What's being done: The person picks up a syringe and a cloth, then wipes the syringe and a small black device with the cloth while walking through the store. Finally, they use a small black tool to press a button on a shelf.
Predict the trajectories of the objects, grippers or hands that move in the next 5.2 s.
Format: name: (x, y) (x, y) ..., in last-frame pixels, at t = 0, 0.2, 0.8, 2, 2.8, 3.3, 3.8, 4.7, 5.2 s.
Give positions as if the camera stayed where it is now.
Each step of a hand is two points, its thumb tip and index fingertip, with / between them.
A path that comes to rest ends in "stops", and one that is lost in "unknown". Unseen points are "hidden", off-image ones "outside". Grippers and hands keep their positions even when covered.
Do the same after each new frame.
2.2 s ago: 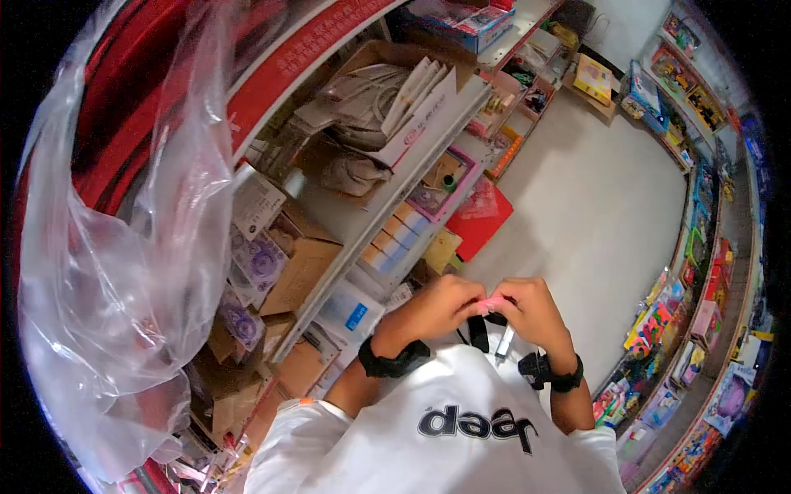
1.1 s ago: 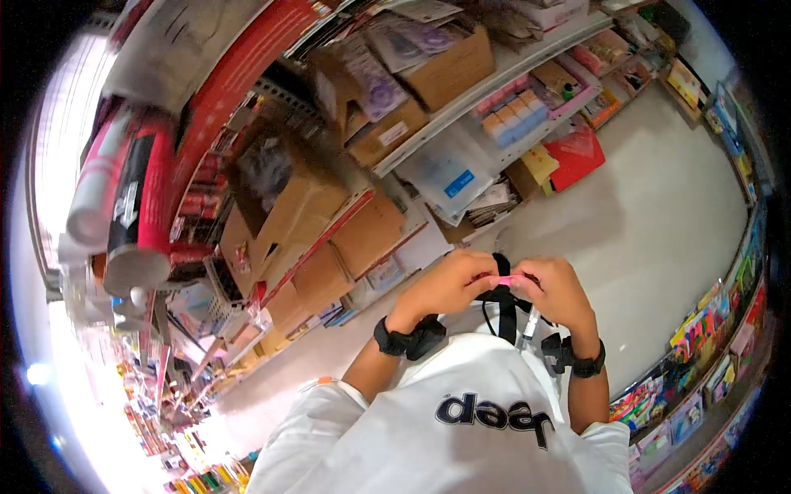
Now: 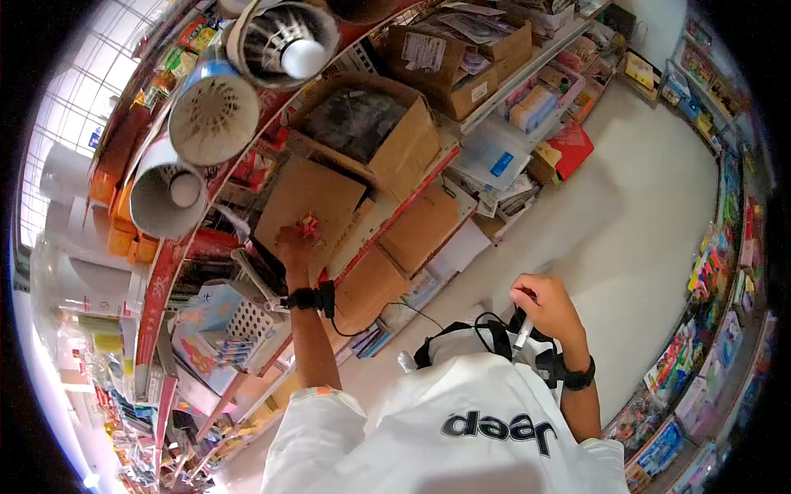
white syringe plunger with black tip: (524, 332) (519, 348) (495, 319) (501, 336) (446, 294) (332, 230) (371, 215) (364, 265) (375, 271)
clear syringe barrel: (525, 330) (521, 346) (495, 319) (501, 336) (446, 294) (332, 230) (371, 215) (364, 265) (375, 271)
clear packet of colorful items: (308, 226) (310, 227) (425, 259) (458, 297) (397, 270) (297, 218) hidden hidden hidden
brown cardboard box lid: (311, 210) (311, 210) (311, 210) (278, 189) (254, 211) (237, 232) (273, 217) (289, 210) (270, 217)
left hand: (310, 229)/(299, 227) (315, 233)/(299, 231) (433, 270)/(434, 253) (245, 220)/(258, 206) (234, 236)/(252, 217) (226, 246)/(248, 226) (277, 238)/(292, 225) (290, 225)/(313, 208) (271, 243)/(276, 228)
right hand: (513, 294)/(518, 295) (511, 309)/(514, 308) (454, 277)/(455, 272) (460, 298)/(453, 296) (398, 269)/(403, 272) (299, 223)/(303, 226) (344, 184)/(343, 189) (328, 237)/(311, 217) (349, 229)/(349, 224)

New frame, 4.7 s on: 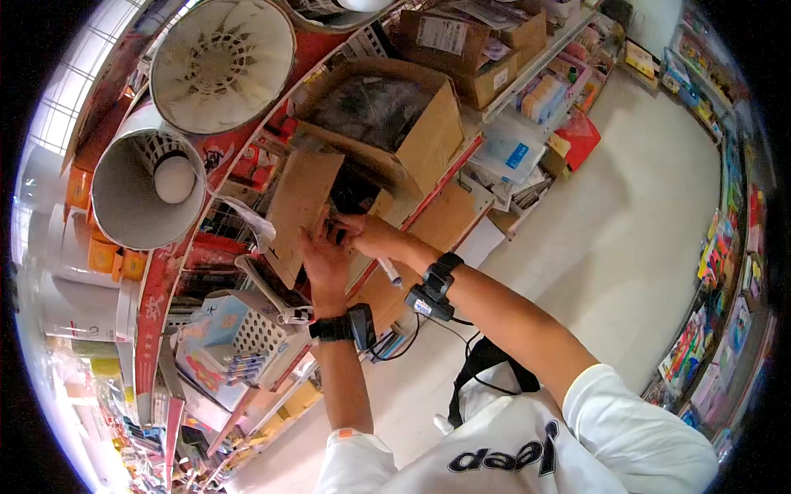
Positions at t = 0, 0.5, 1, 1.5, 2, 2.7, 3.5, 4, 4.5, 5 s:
white syringe plunger with black tip: (388, 268) (399, 274) (399, 289) (458, 291) (580, 209) (672, 112) (627, 52) (626, 39) (621, 31) (615, 29)
clear syringe barrel: (388, 268) (399, 274) (399, 289) (458, 291) (580, 209) (664, 98) (606, 49) (618, 40) (601, 28) (598, 28)
brown cardboard box lid: (300, 210) (278, 219) (275, 219) (316, 217) (316, 217) (316, 217) hidden hidden hidden hidden
left hand: (302, 226)/(327, 206) (281, 248)/(286, 230) (262, 246)/(271, 229) (336, 237)/(347, 253) (567, 198)/(567, 210) (657, 80)/(669, 94) (589, 29)/(591, 32) (599, 22)/(603, 25) (580, 8)/(584, 11) (578, 9)/(581, 12)
right hand: (346, 239)/(326, 216) (369, 229)/(368, 223) (363, 250)/(364, 247) (414, 254)/(418, 253) (591, 167)/(587, 171) (674, 125)/(675, 140) (642, 52)/(646, 59) (630, 34)/(635, 41) (636, 32)/(641, 38) (628, 29)/(635, 36)

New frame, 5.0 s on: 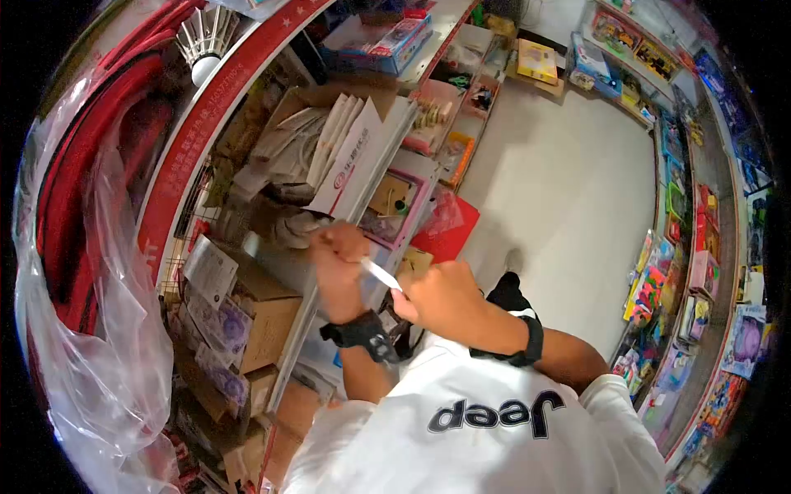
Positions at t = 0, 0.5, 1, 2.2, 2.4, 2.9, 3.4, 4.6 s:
white syringe plunger with black tip: (382, 275) (394, 276) (398, 281) (440, 260) (452, 261) (472, 245) (441, 268) (395, 285)
clear syringe barrel: (362, 259) (387, 272) (372, 261) (439, 256) (451, 259) (470, 241) (436, 270) (386, 282)
off-white knitted cloth: (297, 230) (297, 230) (297, 230) (297, 230) (297, 230) (277, 231) (326, 248) (412, 271)
left hand: (324, 228)/(325, 241) (345, 231)/(349, 244) (338, 227)/(338, 238) (423, 238)/(429, 244) (429, 239)/(442, 242) (307, 225)/(273, 221) (320, 238)/(298, 232) (423, 284)/(424, 253)
right hand: (399, 295)/(419, 294) (396, 287)/(416, 284) (420, 303)/(436, 303) (452, 292)/(452, 267) (457, 300)/(455, 284) (473, 278)/(482, 265) (446, 273)/(445, 253) (436, 303)/(433, 292)

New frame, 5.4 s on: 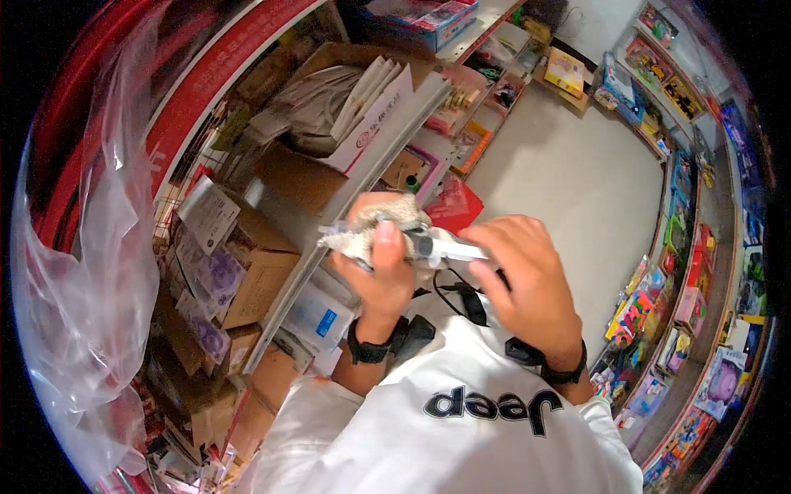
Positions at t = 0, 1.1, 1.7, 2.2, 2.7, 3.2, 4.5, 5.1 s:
white syringe plunger with black tip: (455, 251) (523, 265) (489, 245) (485, 251) (493, 265) (497, 266) (486, 263) (486, 262)
clear syringe barrel: (377, 240) (422, 281) (463, 271) (464, 275) (472, 285) (469, 281) (466, 284) (461, 277)
off-white knitted cloth: (384, 232) (454, 263) (462, 281) (464, 284) (471, 297) (469, 291) (464, 293) (460, 287)
left hand: (391, 221)/(401, 204) (451, 282)/(474, 222) (479, 295)/(478, 273) (471, 291)/(461, 274) (477, 300)/(470, 279) (479, 298)/(475, 277) (473, 299)/(468, 278) (470, 296)/(463, 277)
right hand: (486, 254)/(479, 234) (515, 282)/(504, 248) (508, 247)/(513, 221) (506, 240)/(519, 243) (519, 243)/(538, 269) (520, 241)/(529, 268) (508, 270)/(510, 253) (506, 268)/(513, 259)

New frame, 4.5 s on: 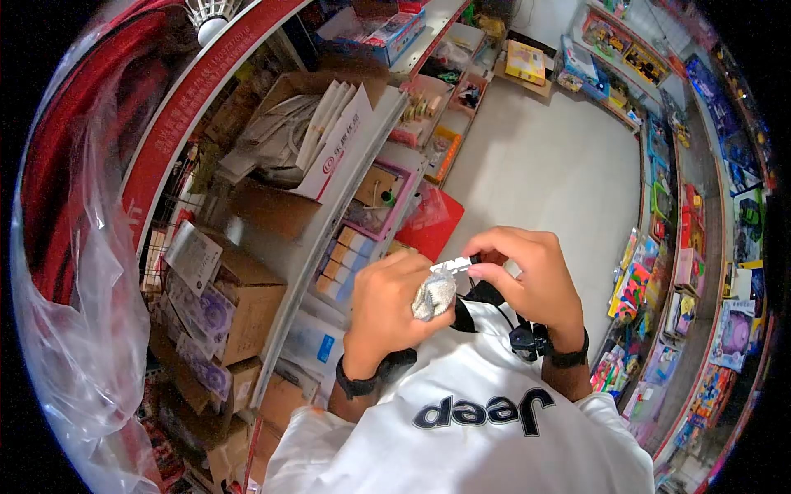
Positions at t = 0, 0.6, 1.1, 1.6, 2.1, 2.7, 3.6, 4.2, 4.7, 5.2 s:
white syringe plunger with black tip: (452, 266) (454, 265) (455, 268) (451, 265) (478, 245) (442, 281) (471, 287) (550, 204) (628, 145) (633, 115)
clear syringe barrel: (438, 289) (433, 283) (435, 285) (429, 284) (403, 274) (390, 257) (404, 262) (489, 187) (589, 120) (598, 86)
off-white knitted cloth: (434, 298) (431, 293) (431, 294) (427, 292) (402, 280) (392, 261) (421, 256) (492, 182) (590, 118) (603, 92)
left hand: (447, 302)/(439, 283) (445, 300)/(435, 283) (442, 301)/(432, 286) (440, 301)/(434, 283) (368, 232)/(423, 234) (360, 231)/(390, 231) (402, 238)/(427, 233) (489, 168)/(498, 175) (587, 105)/(593, 121) (605, 80)/(605, 98)
right hand: (475, 268)/(473, 252) (471, 267)/(479, 257) (464, 268)/(474, 261) (461, 269)/(470, 254) (479, 226)/(474, 218) (432, 280)/(435, 270) (468, 293)/(470, 274) (541, 208)/(551, 196) (621, 146)/(625, 135) (630, 117)/(635, 108)

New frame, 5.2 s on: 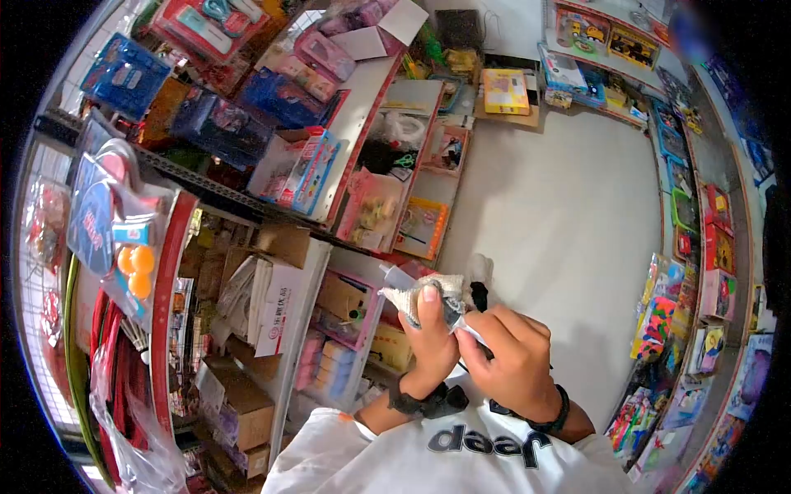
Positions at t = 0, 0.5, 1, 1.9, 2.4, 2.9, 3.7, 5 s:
white syringe plunger with black tip: (471, 332) (436, 188) (383, 141) (415, 137) (442, 101) (424, 130) (467, 114) (450, 449)
clear syringe barrel: (420, 294) (397, 168) (348, 131) (405, 118) (440, 97) (419, 131) (464, 111) (452, 447)
off-white knitted cloth: (430, 300) (413, 173) (358, 133) (405, 125) (356, 148) (403, 145) (452, 129) (402, 452)
left hand: (425, 287)/(451, 290) (398, 161)/(436, 170) (350, 121)/(380, 125) (396, 105)/(411, 128) (341, 131)/(359, 142) (394, 126)/(406, 130) (458, 127)/(472, 135) (385, 441)/(400, 426)
right hand: (468, 333)/(471, 324) (440, 196)/(438, 180) (381, 151)/(374, 129) (422, 165)/(404, 125) (436, 127)/(445, 113) (437, 138)/(440, 126) (468, 125)/(476, 129) (422, 449)/(442, 458)

